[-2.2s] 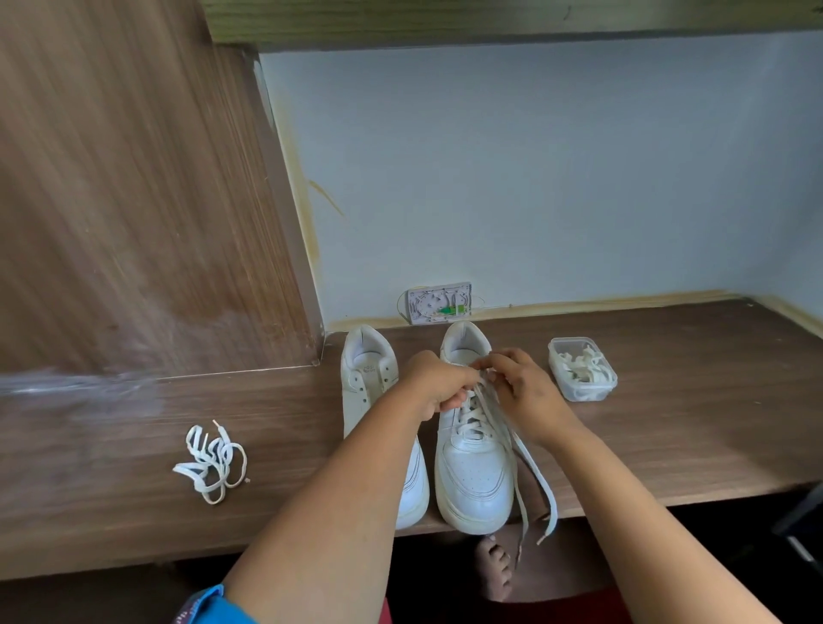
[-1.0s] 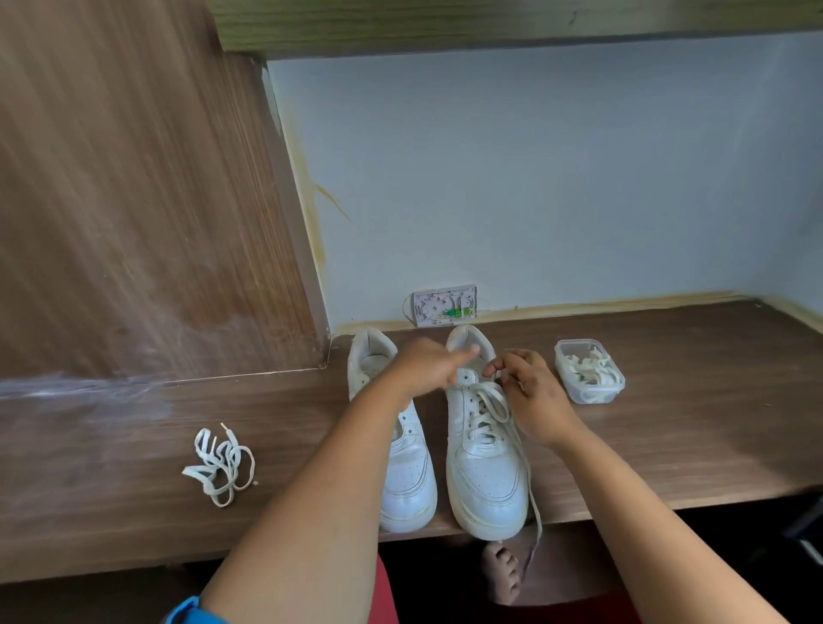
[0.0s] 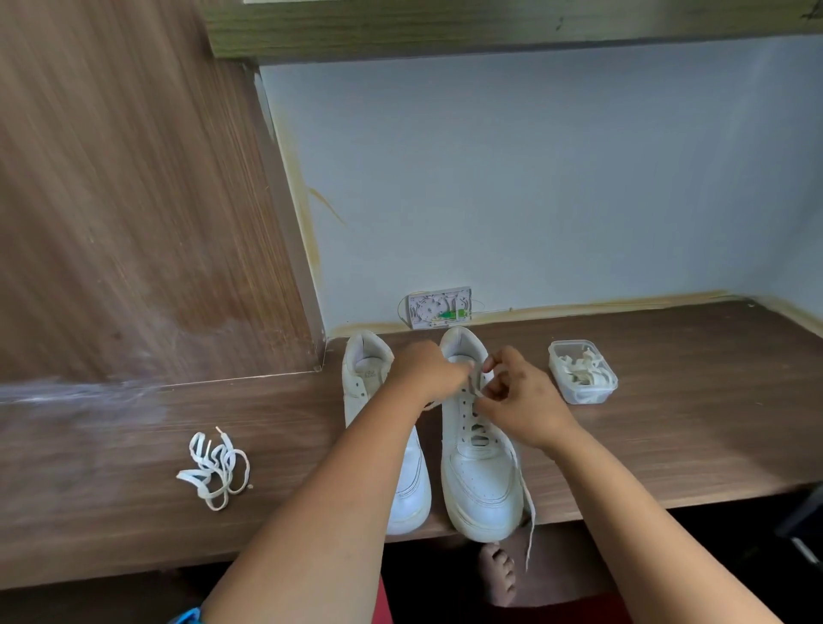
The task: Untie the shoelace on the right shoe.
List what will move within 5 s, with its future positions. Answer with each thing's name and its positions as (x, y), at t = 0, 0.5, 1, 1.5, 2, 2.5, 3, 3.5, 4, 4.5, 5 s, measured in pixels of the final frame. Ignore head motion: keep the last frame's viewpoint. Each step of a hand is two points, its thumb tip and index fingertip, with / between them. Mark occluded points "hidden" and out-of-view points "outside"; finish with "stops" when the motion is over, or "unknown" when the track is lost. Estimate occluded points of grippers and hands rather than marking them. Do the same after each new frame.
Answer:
white shoelace: (476, 409) (459, 368) (476, 415) (470, 414) (469, 415) (468, 415) (481, 435) (495, 448) (504, 463) (502, 444) (488, 409)
left hand: (470, 363)/(448, 376) (412, 323)/(399, 310) (479, 368)/(473, 370) (473, 376)/(469, 377) (466, 373)/(466, 376) (466, 375)/(468, 378) (470, 374)/(467, 374) (466, 373)/(460, 371) (485, 433)/(484, 443) (471, 378)/(453, 397) (447, 391)/(445, 403)
right hand: (481, 401)/(482, 374) (479, 384)/(503, 410) (479, 403)/(491, 420) (483, 387)/(496, 405) (472, 389)/(488, 412) (471, 382)/(495, 397) (512, 403)/(537, 419) (542, 429)/(557, 443) (482, 420)/(473, 426) (540, 385)/(530, 388) (523, 365)/(528, 384)

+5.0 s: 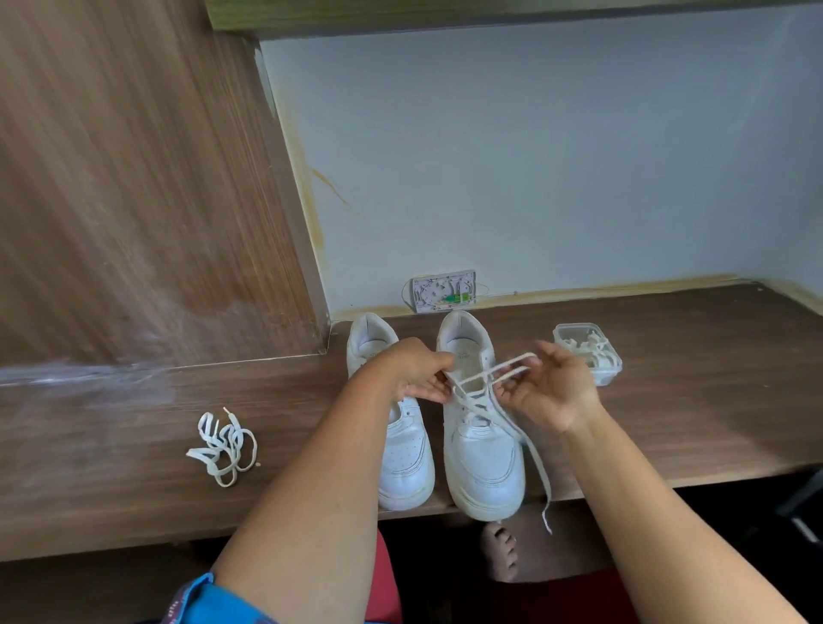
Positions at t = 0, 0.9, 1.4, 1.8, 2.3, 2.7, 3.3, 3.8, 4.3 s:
white shoelace: (491, 390) (501, 406) (470, 382) (490, 408) (481, 386) (484, 406) (472, 401) (472, 379) (467, 393)
left hand: (451, 373)/(449, 385) (466, 369)/(451, 375) (422, 319)/(399, 313) (493, 389)/(485, 378) (464, 356)/(481, 357) (493, 372)/(492, 379) (480, 350)/(476, 363) (468, 313)/(476, 319) (470, 320)/(478, 305)
right hand: (528, 346)/(532, 365) (489, 344)/(492, 358) (500, 355)/(479, 336) (509, 361)/(496, 362) (495, 357)/(495, 364) (496, 361)/(492, 366) (493, 355)/(494, 368) (499, 360)/(491, 364) (470, 372)/(478, 360)

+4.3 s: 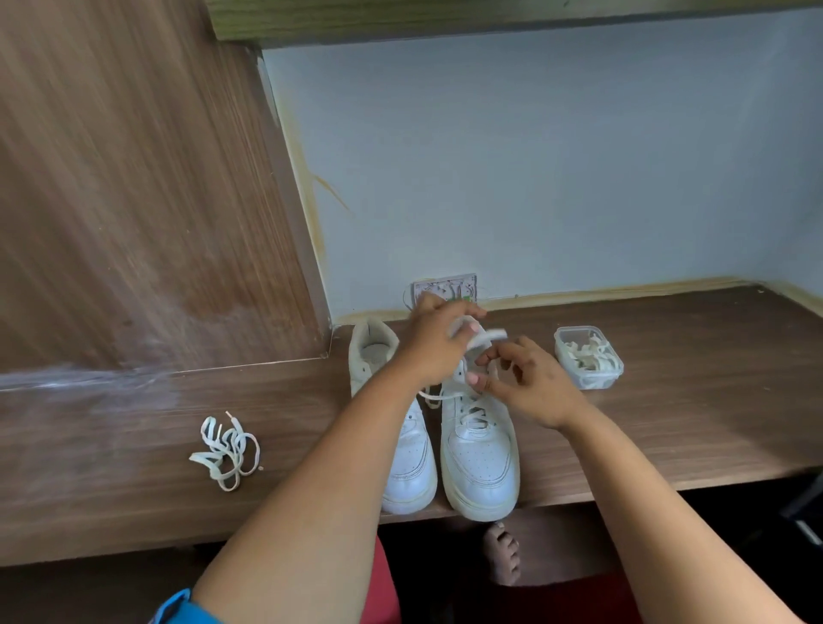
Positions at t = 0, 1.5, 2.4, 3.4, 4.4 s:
white shoelace: (468, 396) (475, 396) (481, 398) (476, 399) (480, 417)
left hand: (471, 324)/(478, 308) (462, 391)/(461, 402) (471, 394)/(469, 405) (467, 401)/(467, 390) (484, 383)/(481, 367)
right hand: (471, 376)/(479, 364) (492, 364)/(468, 353) (487, 367)/(468, 360) (481, 374)/(471, 373) (474, 394)/(466, 381)

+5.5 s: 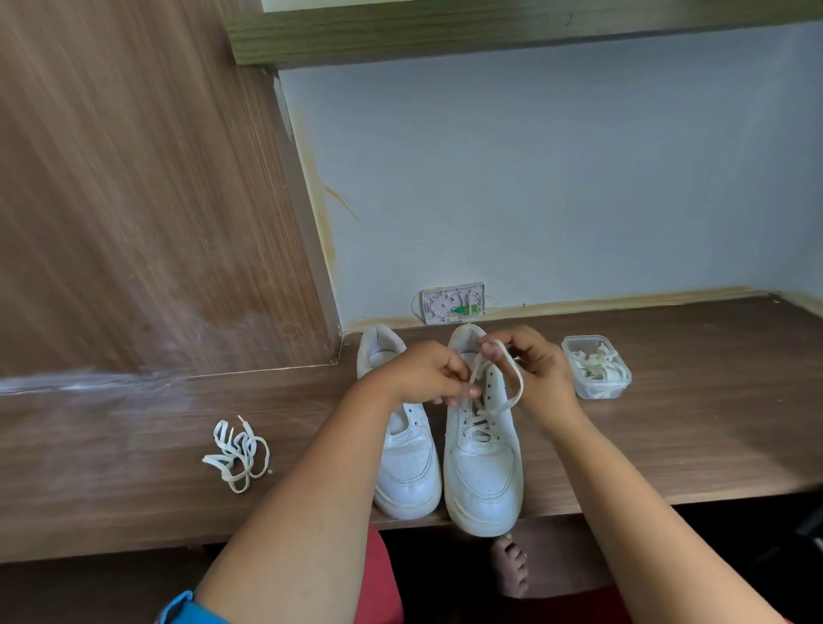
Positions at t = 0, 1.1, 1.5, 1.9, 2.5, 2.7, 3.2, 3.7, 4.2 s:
white shoelace: (491, 392) (482, 369) (479, 415) (495, 410) (523, 400) (484, 371) (463, 433) (520, 441) (458, 416)
white sneaker: (482, 437) (488, 438) (485, 438) (497, 446) (496, 448) (495, 448) (483, 451) (483, 450) (479, 426)
left hand: (480, 392)/(472, 391) (493, 436)/(480, 418) (464, 415)/(475, 416) (490, 402)/(488, 405) (512, 385)/(523, 402) (442, 314)/(419, 334) (391, 387)/(385, 397) (491, 394)/(453, 413) (451, 388)/(450, 397)
right hand: (481, 351)/(482, 347) (485, 405)/(476, 405) (484, 421)/(495, 417) (504, 393)/(490, 380) (542, 347)/(530, 339) (522, 371)/(529, 351) (477, 460)/(492, 446) (567, 346)/(576, 392) (497, 411)/(473, 403)

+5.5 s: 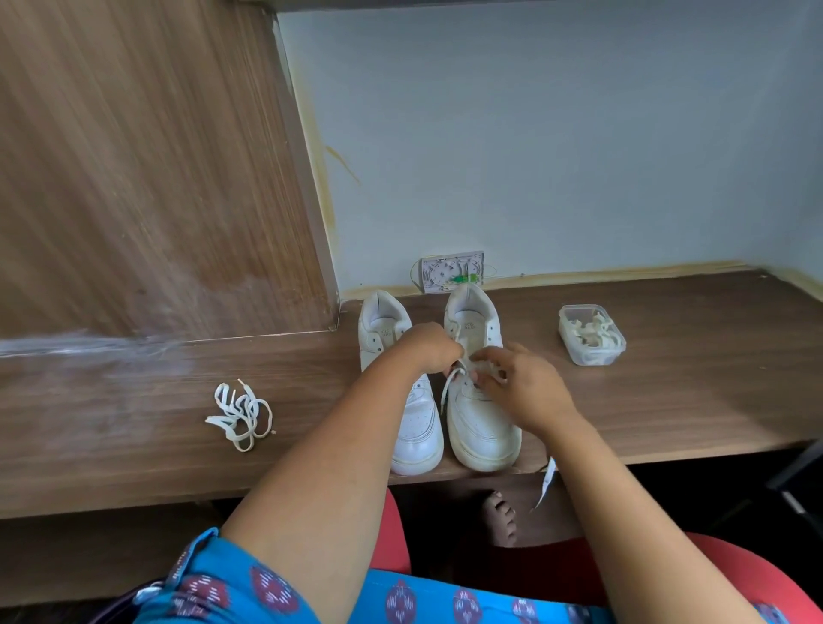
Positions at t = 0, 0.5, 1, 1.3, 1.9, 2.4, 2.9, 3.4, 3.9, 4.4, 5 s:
white shoelace: (460, 376) (468, 375) (503, 362) (527, 368) (453, 372) (488, 381) (482, 379) (486, 382) (492, 386) (471, 374) (449, 328)
left hand: (455, 351)/(450, 366) (455, 373)/(456, 367) (470, 344)/(452, 363) (482, 359)/(470, 311) (428, 325)/(411, 280) (485, 370)/(480, 374) (479, 329)/(471, 334) (487, 353)/(472, 362) (499, 362)/(483, 373) (487, 325)/(473, 333) (405, 256)/(411, 259)
right hand: (472, 370)/(477, 365) (479, 365)/(478, 366) (517, 342)/(510, 359) (575, 321)/(583, 312) (516, 370)/(478, 338) (520, 366)/(492, 363) (522, 366)/(493, 362) (524, 366)/(495, 363) (525, 367)/(494, 357) stops

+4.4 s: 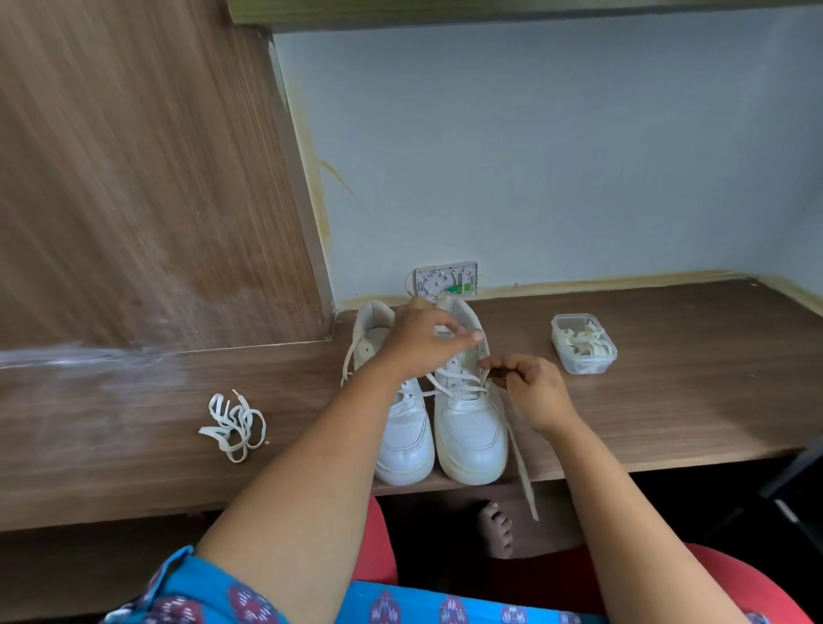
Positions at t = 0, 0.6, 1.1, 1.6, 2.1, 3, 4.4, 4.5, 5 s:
white shoelace: (463, 383) (440, 339) (446, 374) (530, 396) (456, 410) (480, 398) (445, 401) (444, 401) (508, 373)
left hand: (478, 335)/(465, 343) (396, 267)/(402, 271) (448, 314)/(429, 324) (439, 462)/(422, 458) (466, 360)/(444, 381) (445, 366)/(433, 372) (448, 364)/(440, 373) (447, 366)/(440, 375) (455, 363)/(450, 372)
right hand: (515, 377)/(480, 364) (515, 376)/(482, 363) (471, 367)/(479, 380) (634, 299)/(630, 354) (471, 395)/(464, 389) (505, 340)/(498, 347) (459, 391)/(463, 388) (467, 391)/(468, 392) (534, 343)/(528, 360)

